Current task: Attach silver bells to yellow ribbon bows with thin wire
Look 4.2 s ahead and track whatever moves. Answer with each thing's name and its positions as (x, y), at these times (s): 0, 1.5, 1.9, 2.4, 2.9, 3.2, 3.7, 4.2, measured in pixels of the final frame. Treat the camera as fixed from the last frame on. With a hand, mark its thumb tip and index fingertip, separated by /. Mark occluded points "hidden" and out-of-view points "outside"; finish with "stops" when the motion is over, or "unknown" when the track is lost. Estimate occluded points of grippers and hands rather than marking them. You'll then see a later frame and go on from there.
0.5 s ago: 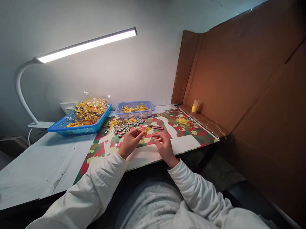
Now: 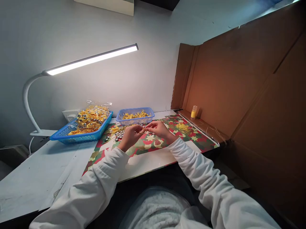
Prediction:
yellow ribbon bow: (144, 128) (143, 141) (143, 139) (142, 140) (142, 142) (143, 144) (136, 140) (143, 136)
left hand: (147, 130)/(145, 133) (144, 141)/(141, 142) (144, 139)/(141, 141) (143, 139)/(141, 142) (148, 134)/(149, 136) (140, 124)/(139, 132) (142, 128)/(143, 126) (146, 133)/(145, 136)
right hand: (146, 129)/(146, 129) (164, 113)/(164, 116) (166, 113)/(166, 116) (162, 114)/(163, 116) (152, 118)/(153, 119) (147, 123)/(149, 125) (146, 126)/(147, 126) (143, 129)/(143, 128)

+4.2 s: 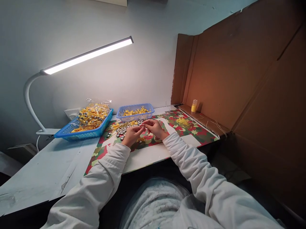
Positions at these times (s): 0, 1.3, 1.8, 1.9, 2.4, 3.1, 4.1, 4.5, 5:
left hand: (145, 128)/(145, 132) (140, 130)/(142, 135) (142, 132)/(140, 138) (142, 132)/(140, 138) (144, 130)/(144, 133) stops
right hand: (142, 125)/(143, 124) (141, 127)/(141, 126) (141, 128)/(141, 128) (141, 129)/(141, 128) (140, 131)/(142, 131) (140, 131)/(143, 132) (146, 121)/(148, 123) (145, 121)/(147, 123) (145, 119)/(148, 120)

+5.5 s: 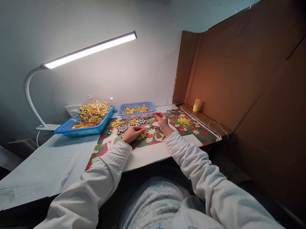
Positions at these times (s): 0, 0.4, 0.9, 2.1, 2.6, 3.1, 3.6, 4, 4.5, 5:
red-handled thread snips: hidden (157, 128) (157, 128) (157, 128) (157, 128) (157, 128) (157, 128) (157, 128) (157, 127) (164, 121)
left hand: (145, 129)/(144, 133) (145, 131)/(145, 131) (145, 131)/(145, 132) (148, 129)/(146, 128) (148, 130)/(147, 128) (147, 130)/(146, 129) (148, 133)/(147, 132) stops
right hand: (152, 113)/(154, 114) (151, 114)/(153, 115) (151, 114)/(153, 115) (154, 112)/(156, 113) (158, 109)/(159, 112) (163, 109)/(164, 111) (164, 108)/(165, 111) (160, 113)/(160, 115) (155, 128)/(159, 128) (165, 121)/(168, 120)

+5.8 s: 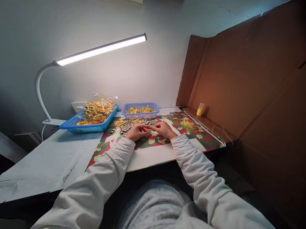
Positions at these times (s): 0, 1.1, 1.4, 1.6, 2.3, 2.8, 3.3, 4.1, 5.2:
red-handled thread snips: (154, 128) (153, 130) (153, 130) (152, 130) (160, 125) hidden hidden hidden hidden
left hand: (150, 133)/(150, 129) (150, 135)/(151, 130) (150, 135)/(150, 130) (150, 135)/(150, 130) (142, 126)/(143, 125) (142, 129)/(144, 128) (143, 128)/(145, 126) (150, 132)/(148, 132) (149, 128)/(147, 128)
right hand: (149, 126)/(156, 132) (149, 130)/(157, 135) (149, 130)/(156, 135) (149, 130)/(156, 135) (157, 126)/(160, 129) (147, 135)/(149, 131) (150, 133)/(148, 133) (148, 128)/(145, 130) (149, 128)/(151, 130)

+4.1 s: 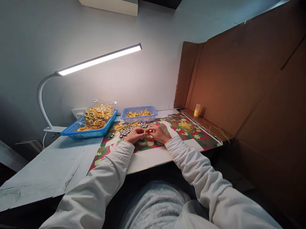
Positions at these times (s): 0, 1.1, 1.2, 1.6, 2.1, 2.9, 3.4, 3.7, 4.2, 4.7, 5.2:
red-handled thread snips: hidden hidden hidden hidden hidden hidden hidden hidden (159, 130) (154, 127) (153, 127)
left hand: (149, 134)/(147, 134) (148, 130)/(146, 131) (148, 131)/(146, 131) (147, 130)/(145, 131) (146, 128)/(145, 132) (148, 130)/(145, 134) (148, 128)/(145, 131) (149, 131)/(144, 128) (147, 132)/(146, 131) (147, 132)/(147, 132) (147, 134)/(147, 133)
right hand: (147, 131)/(144, 133) (148, 131)/(149, 132) (148, 131)/(150, 133) (150, 130)/(151, 133) (150, 129)/(151, 132) (152, 125)/(155, 130) (150, 128)/(155, 132) (153, 125)/(154, 129) (159, 131)/(162, 131) (152, 124)/(157, 130) (151, 125)/(158, 132)

